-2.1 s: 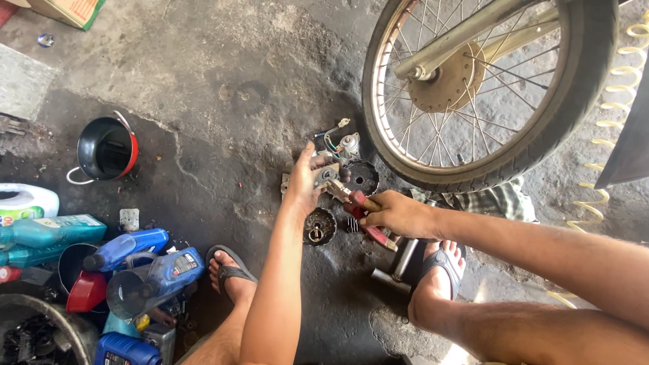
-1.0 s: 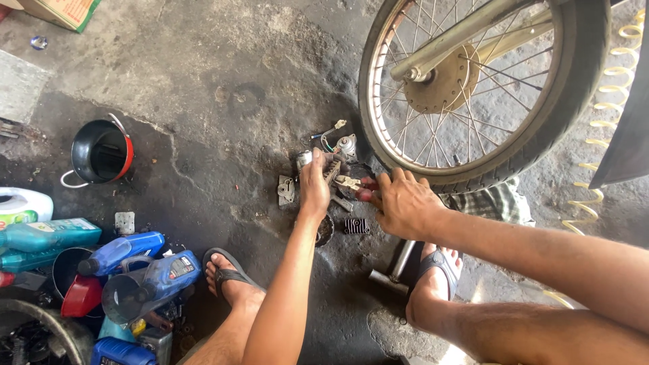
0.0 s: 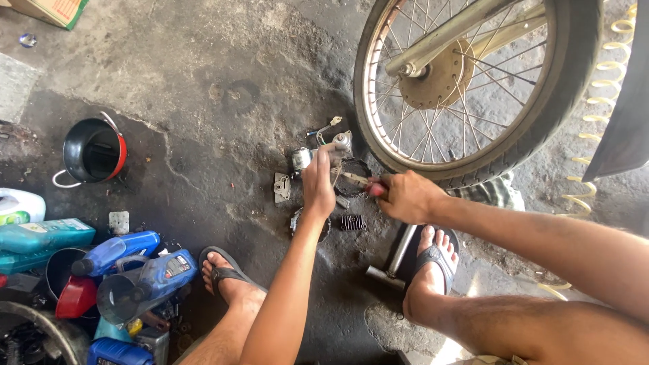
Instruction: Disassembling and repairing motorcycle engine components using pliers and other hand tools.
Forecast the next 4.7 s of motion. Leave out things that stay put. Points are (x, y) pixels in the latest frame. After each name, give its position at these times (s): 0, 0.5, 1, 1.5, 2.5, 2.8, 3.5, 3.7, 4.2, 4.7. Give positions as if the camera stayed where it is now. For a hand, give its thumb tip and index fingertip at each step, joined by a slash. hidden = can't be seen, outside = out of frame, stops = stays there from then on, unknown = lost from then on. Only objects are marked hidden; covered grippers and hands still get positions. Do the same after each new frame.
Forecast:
red-handled pliers: (378, 189) (370, 197) (373, 189) (365, 181) (354, 216) (351, 218) (359, 220) (362, 219) (378, 214) (384, 218)
small gray metal latch part: (334, 174) (331, 174) (335, 176) (334, 190) (306, 183) (305, 184) (310, 188) (316, 187) (340, 183) (350, 185)
left hand: (320, 154)/(342, 151) (318, 164)/(330, 168) (321, 160)/(333, 170) (320, 167)/(334, 174) (278, 165)/(304, 169) (279, 169)/(307, 170) (291, 178)/(317, 178) (300, 175)/(324, 177) (331, 169)/(342, 174) (349, 174)/(356, 181)
right hand: (381, 198)/(391, 190) (371, 209)/(380, 204) (372, 194)/(383, 188) (378, 175)/(384, 162) (357, 236)/(361, 237) (355, 237)/(361, 242) (359, 238)/(362, 252) (364, 245)/(373, 246) (380, 234)/(388, 240) (389, 238)/(398, 247)

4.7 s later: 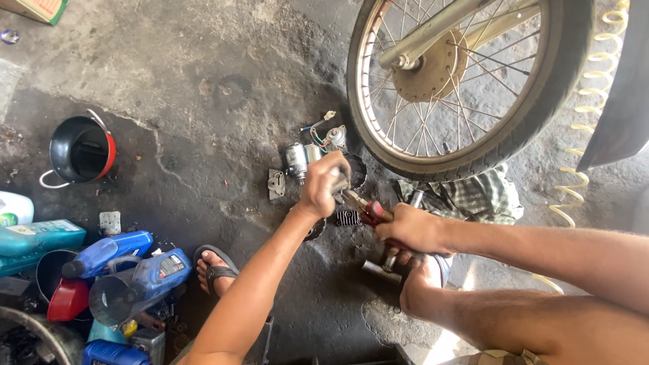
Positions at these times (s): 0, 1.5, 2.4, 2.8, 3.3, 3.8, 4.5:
red-handled pliers: (374, 214) (368, 186) (383, 195) (371, 192) (364, 194) (366, 186) (330, 197)
small gray metal latch part: (339, 181) (312, 163) hidden hidden hidden hidden hidden
gray metal latch plate with lever: (276, 184) (276, 184) (276, 184) (275, 181) (274, 179) (279, 159) (280, 148)
left hand: (337, 171)/(345, 178) (329, 162)/(332, 159) outside (261, 198)/(262, 196) (280, 183)/(265, 179) (261, 146)/(277, 138) (241, 137)/(290, 124)
right hand: (379, 234)/(388, 243) (371, 204)/(377, 194) (390, 196)/(400, 193) (369, 199)/(385, 197) (360, 210)/(366, 209) (357, 223)/(377, 208) (352, 234)/(332, 213)

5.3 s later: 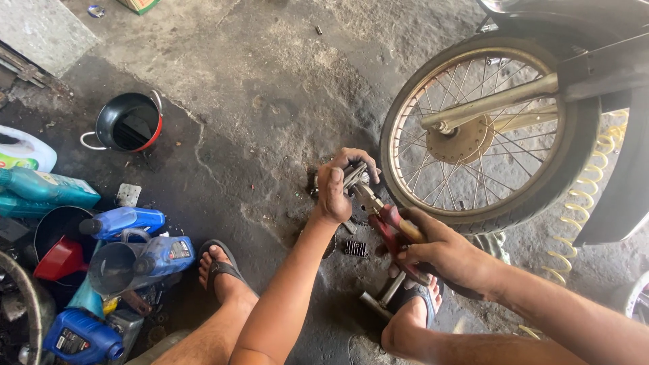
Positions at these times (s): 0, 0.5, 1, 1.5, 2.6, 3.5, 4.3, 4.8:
red-handled pliers: (388, 222) (395, 229) (399, 224) (404, 213) (399, 207) (387, 235) (394, 237) (393, 234)
gray metal latch plate with lever: (354, 176) (371, 182) (376, 182) (375, 192) (369, 181) (351, 187) (366, 196) (371, 199)
left hand: (335, 168)/(370, 161) (355, 179)/(382, 173) (367, 168)/(383, 175) (373, 169)/(374, 181) (355, 161)/(373, 173) (327, 163)/(359, 173) (353, 176)/(372, 188) (360, 176)/(379, 191)
right hand: (406, 256)/(390, 218) (387, 251)/(399, 261) (393, 236)/(408, 247) (421, 218)/(427, 213) (408, 216)/(420, 211) (384, 253)/(390, 263) (395, 261)/(402, 269) (397, 254)/(402, 260)

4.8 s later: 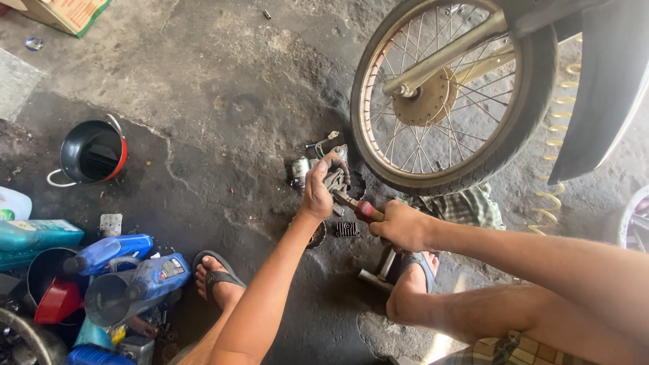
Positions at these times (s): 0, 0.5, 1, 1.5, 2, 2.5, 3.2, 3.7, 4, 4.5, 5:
red-handled pliers: (365, 211) (372, 211) (373, 212) (370, 208) (354, 221) (350, 225) (352, 224) (357, 230) (363, 223) (366, 208) (339, 233)
gray metal latch plate with lever: (335, 181) (345, 183) (346, 191) (338, 200) (313, 184) (311, 192) (313, 194) (320, 198) (328, 194) (333, 190) (299, 191)
left hand: (319, 161)/(343, 172) (335, 164)/(351, 179) (338, 171)/(345, 182) (335, 175)/(348, 185) (299, 163)/(316, 167) (296, 177)/(314, 178) (297, 179)/(315, 180) (311, 186)/(328, 188) (321, 181)/(335, 184) (324, 176)/(336, 180) (281, 175)/(297, 177)
right hand: (372, 229)/(379, 235) (380, 225)/(391, 227) (382, 228)/(389, 223) (387, 214)/(388, 204) (364, 240)/(353, 235) (365, 243)/(350, 236) (362, 242)/(351, 235) (358, 252)/(366, 254) (362, 245)/(375, 253) (386, 220)/(388, 212) (345, 246)/(341, 243)

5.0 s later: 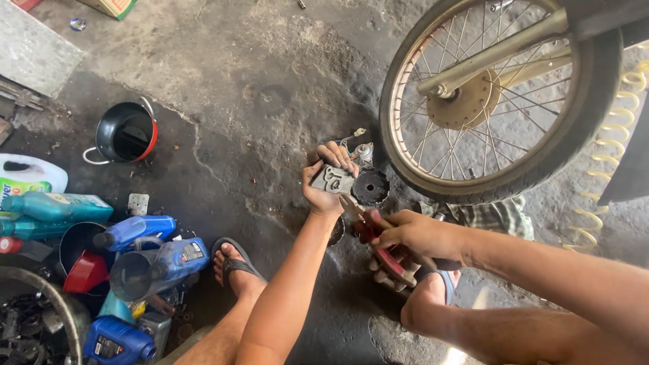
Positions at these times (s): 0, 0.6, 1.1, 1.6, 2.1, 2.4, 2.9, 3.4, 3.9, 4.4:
red-handled pliers: (371, 227) (371, 223) (373, 225) (374, 222) (391, 227) (393, 225) (406, 235) (374, 227) (368, 227) (368, 225)
gray metal latch plate with lever: (334, 180) (334, 185) (337, 187) (340, 188) (358, 192) (363, 188) (344, 193) (337, 181) (334, 184) (336, 187)
left hand: (317, 163)/(333, 166) (320, 167)/(335, 172) (325, 169)/(341, 176) (326, 172)/(341, 178) (352, 177)/(366, 184) (358, 174)/(371, 182) (344, 171)/(355, 181) (325, 159)/(339, 164) (323, 164)/(336, 171) (330, 171)/(345, 178)
right hand: (377, 240)/(371, 237) (378, 235)/(370, 239) (377, 230)/(371, 237) (386, 233)/(374, 246) (388, 252)/(401, 257) (394, 247)/(405, 254) (422, 245)/(426, 236) (383, 240)/(371, 239) (384, 238)/(368, 246) (381, 245)/(374, 247)

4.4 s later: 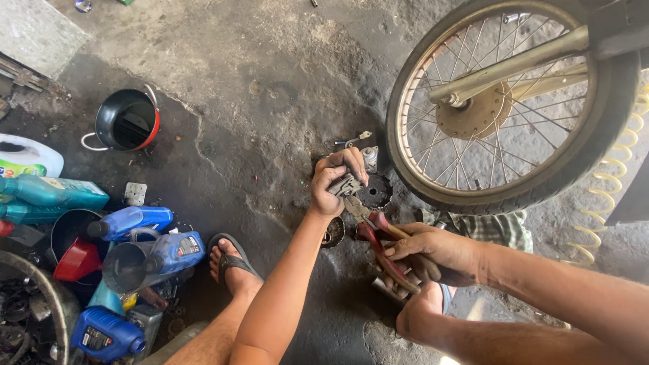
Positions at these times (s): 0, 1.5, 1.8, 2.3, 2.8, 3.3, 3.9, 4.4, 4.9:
red-handled pliers: (374, 227) (398, 221) (396, 228) (394, 235) (380, 239) (387, 209) (396, 192) stops
gray metal latch plate with lever: (344, 187) (369, 187) (369, 193) (365, 193) (348, 186) (342, 166) (349, 173) (354, 172) (356, 177)
left hand: (340, 170)/(354, 177) (358, 162)/(366, 182) (362, 170)/(373, 182) (361, 176)/(374, 186) (339, 171)/(355, 176) (332, 151)/(347, 155) (339, 148)/(356, 153) (343, 151)/(359, 160) (339, 147)/(362, 160)
right hand: (387, 249)/(379, 250) (405, 238)/(413, 238) (407, 249)/(415, 252) (405, 266)/(403, 262) (403, 269)/(398, 274) (397, 233)/(398, 227) (411, 214)/(409, 173) (423, 205)/(411, 165) (411, 209)/(422, 184)

